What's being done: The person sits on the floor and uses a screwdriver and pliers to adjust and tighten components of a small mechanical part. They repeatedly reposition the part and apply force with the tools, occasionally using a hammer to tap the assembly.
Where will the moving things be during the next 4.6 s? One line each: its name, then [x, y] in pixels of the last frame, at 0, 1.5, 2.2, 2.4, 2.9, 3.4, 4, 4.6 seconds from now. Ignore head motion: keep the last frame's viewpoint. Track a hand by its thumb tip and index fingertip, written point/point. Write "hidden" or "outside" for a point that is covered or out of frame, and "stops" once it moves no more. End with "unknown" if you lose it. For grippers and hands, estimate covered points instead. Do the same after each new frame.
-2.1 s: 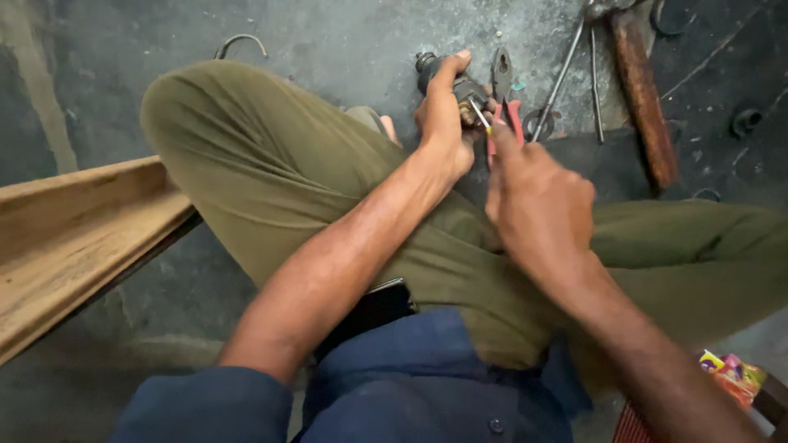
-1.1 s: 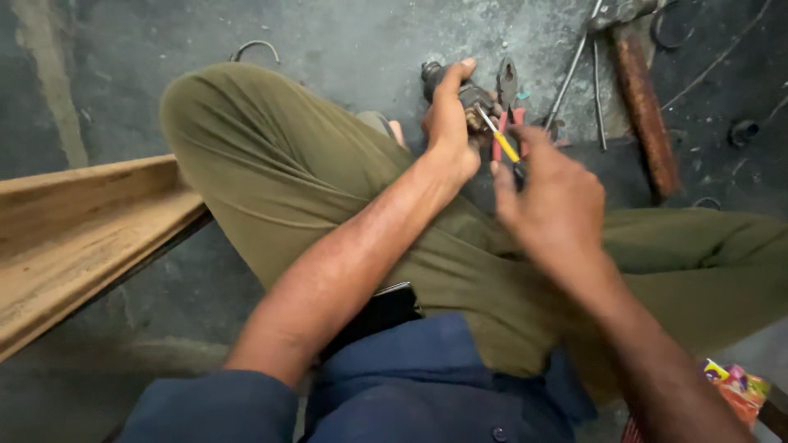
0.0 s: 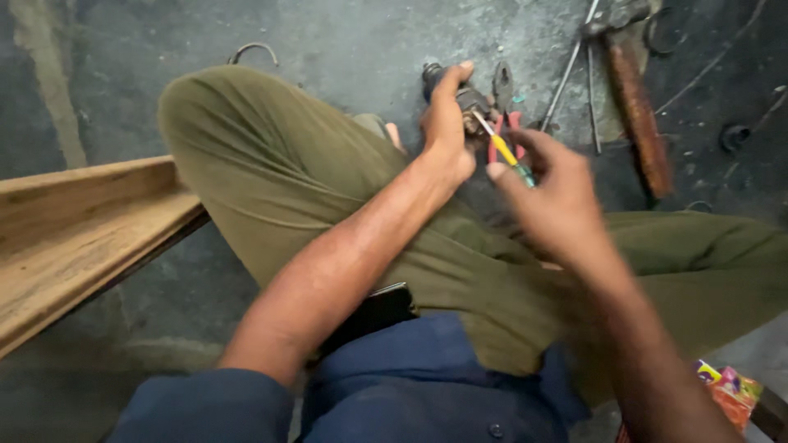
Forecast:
green and yellow screwdriver: [507, 154] [509, 154] [506, 149] [520, 167] [491, 132] [519, 170] [513, 163] [496, 153]
right hand: [504, 169]/[501, 135] [519, 148]/[497, 131] [510, 160]/[512, 125] [536, 162]/[509, 140] [512, 179]/[500, 135] [525, 180]/[504, 146] [521, 190]/[503, 136] [503, 165]/[492, 153]

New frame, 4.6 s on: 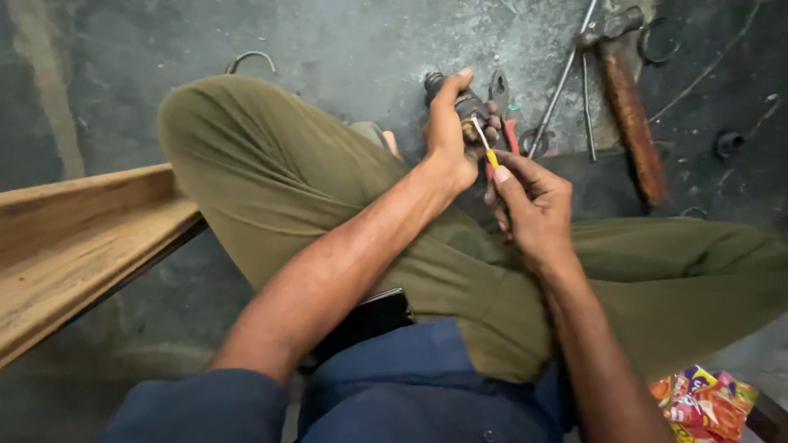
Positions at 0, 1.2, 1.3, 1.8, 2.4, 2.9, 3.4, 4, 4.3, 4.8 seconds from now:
black cylindrical mechanical part: [463, 107] [461, 139] [469, 145] [472, 144] [525, 136] [505, 111] [508, 129] [498, 135] [489, 136] [480, 121]
green and yellow screwdriver: [492, 160] [536, 167] [538, 171] [528, 177] [598, 172] [541, 143] [547, 148] [560, 133] [577, 129] [600, 156]
left hand: [465, 72]/[479, 99] [468, 102]/[479, 120] [479, 109]/[484, 129] [500, 129]/[500, 134] [564, 158]/[542, 121] [514, 141]/[514, 91] [493, 157]/[498, 93] [498, 160]/[499, 100] [475, 159]/[498, 106] [495, 159]/[487, 97]
right hand: [499, 172]/[489, 160] [501, 178]/[524, 155] [499, 185]/[523, 159] [508, 192]/[528, 162] [571, 160]/[581, 145] [500, 159]/[525, 123] [510, 163]/[530, 129] [539, 150]/[561, 119] [560, 149]/[586, 130] [607, 164]/[642, 153]

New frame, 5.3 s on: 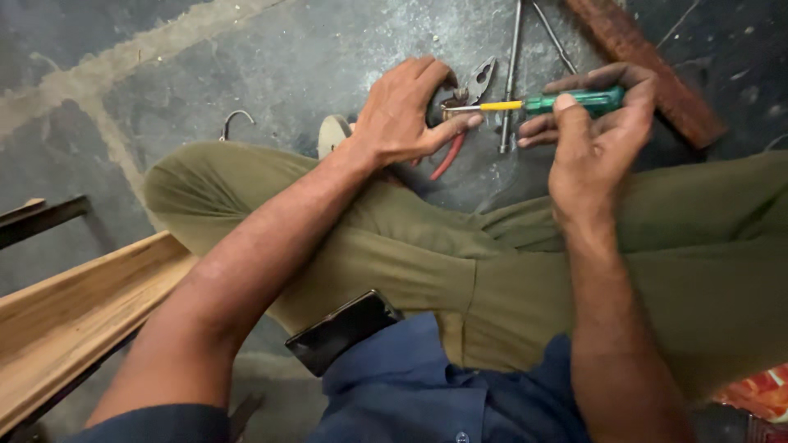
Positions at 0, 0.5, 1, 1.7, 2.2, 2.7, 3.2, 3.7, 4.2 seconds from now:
black cylindrical mechanical part: [441, 106] [442, 106] [448, 110] [451, 119] [455, 122] [452, 118] [456, 129] stops
green and yellow screwdriver: [529, 105] [528, 115] [518, 138] [516, 139] [509, 139] [483, 133] [500, 159] [508, 166] [509, 158]
left hand: [475, 124]/[446, 86] [475, 124]/[445, 90] [472, 131]/[453, 93] [474, 139]/[452, 100] [472, 141]/[454, 100] [465, 143]/[460, 101] [463, 155]/[464, 104] [466, 155]/[462, 107] [463, 154]/[454, 110]
right hand: [569, 97]/[596, 82] [574, 97]/[592, 96] [546, 150]/[545, 129] [528, 153]/[503, 132] [525, 153]/[498, 131] [528, 159]/[491, 131] [505, 168]/[491, 150] [515, 187]/[485, 149] [523, 172]/[494, 152]

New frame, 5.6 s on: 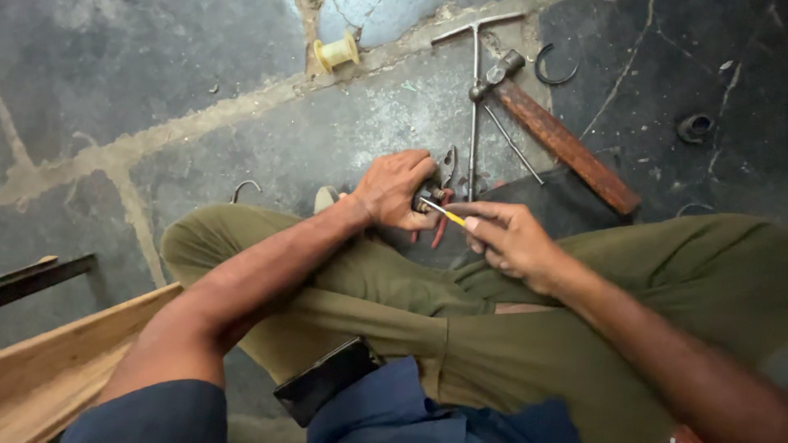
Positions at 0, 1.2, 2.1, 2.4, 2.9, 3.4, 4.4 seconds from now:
right hand: [469, 223]/[450, 207] [466, 239]/[459, 209] [479, 251]/[446, 214] [470, 238]/[449, 209] [464, 226]/[447, 212] [472, 241]/[451, 210] [476, 242]/[450, 213]

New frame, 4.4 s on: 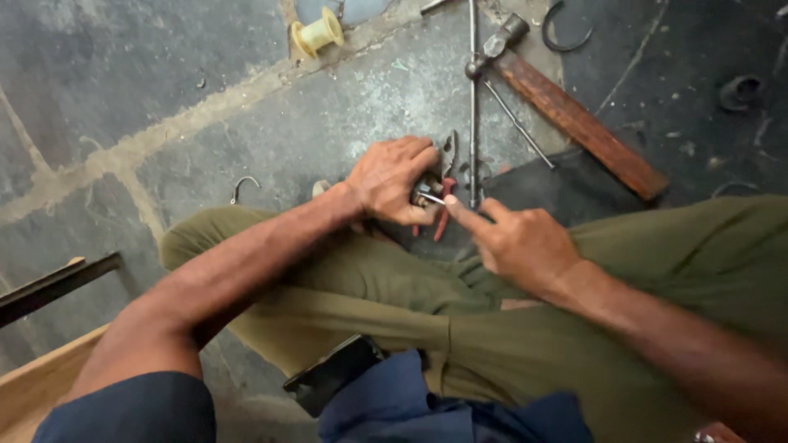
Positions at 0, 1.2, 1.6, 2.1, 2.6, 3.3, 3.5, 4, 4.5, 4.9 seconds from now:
black cylindrical mechanical part: [426, 187] [426, 153] [424, 139] [433, 130] [431, 135] [446, 152] stops
green and yellow screwdriver: [458, 208] [488, 164] [451, 181] [443, 165] [448, 147] [456, 185] [455, 181] [458, 184] [466, 194] [478, 172]
left hand: [437, 205]/[427, 171] [447, 184]/[415, 129] [443, 167]/[406, 121] [449, 157]/[414, 122] [448, 165]/[416, 125] [456, 176]/[429, 138] [459, 174]/[429, 139] [459, 177]/[430, 140] [458, 179]/[430, 138] [455, 183]/[428, 137]
right hand: [481, 232]/[452, 203] [489, 182]/[487, 157] [474, 213]/[460, 181] [460, 200]/[447, 167] [466, 165]/[460, 142] [467, 221]/[459, 185] [468, 217]/[462, 182] [475, 221]/[465, 186] [474, 200]/[466, 173] [502, 192]/[483, 169]

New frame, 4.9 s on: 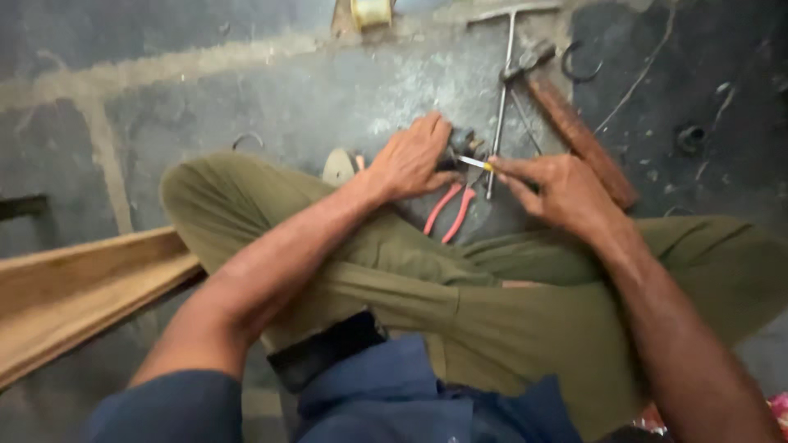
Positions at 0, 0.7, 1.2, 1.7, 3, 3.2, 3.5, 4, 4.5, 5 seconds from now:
black cylindrical mechanical part: [457, 148] [454, 155] [456, 161] [453, 145] [418, 120] [422, 125] [430, 129] [438, 140] stops
green and yellow screwdriver: [489, 167] [466, 177] [481, 186] [539, 148] [469, 156] [459, 163] [452, 164] [462, 171] [466, 189] [475, 160]
left hand: [457, 179]/[442, 132] [450, 179]/[445, 136] [443, 183]/[456, 138] [461, 168]/[443, 126] [426, 149]/[411, 90] [430, 153]/[416, 95] [436, 158]/[423, 103] [446, 163]/[431, 114] stops
right hand: [507, 188]/[494, 165] [473, 198]/[473, 174] [490, 202]/[483, 184] [533, 162]/[550, 146] [475, 185]/[473, 154] [462, 191]/[460, 161] [461, 202]/[457, 162] [468, 199]/[466, 170] [468, 211]/[462, 173] [484, 180]/[476, 157]

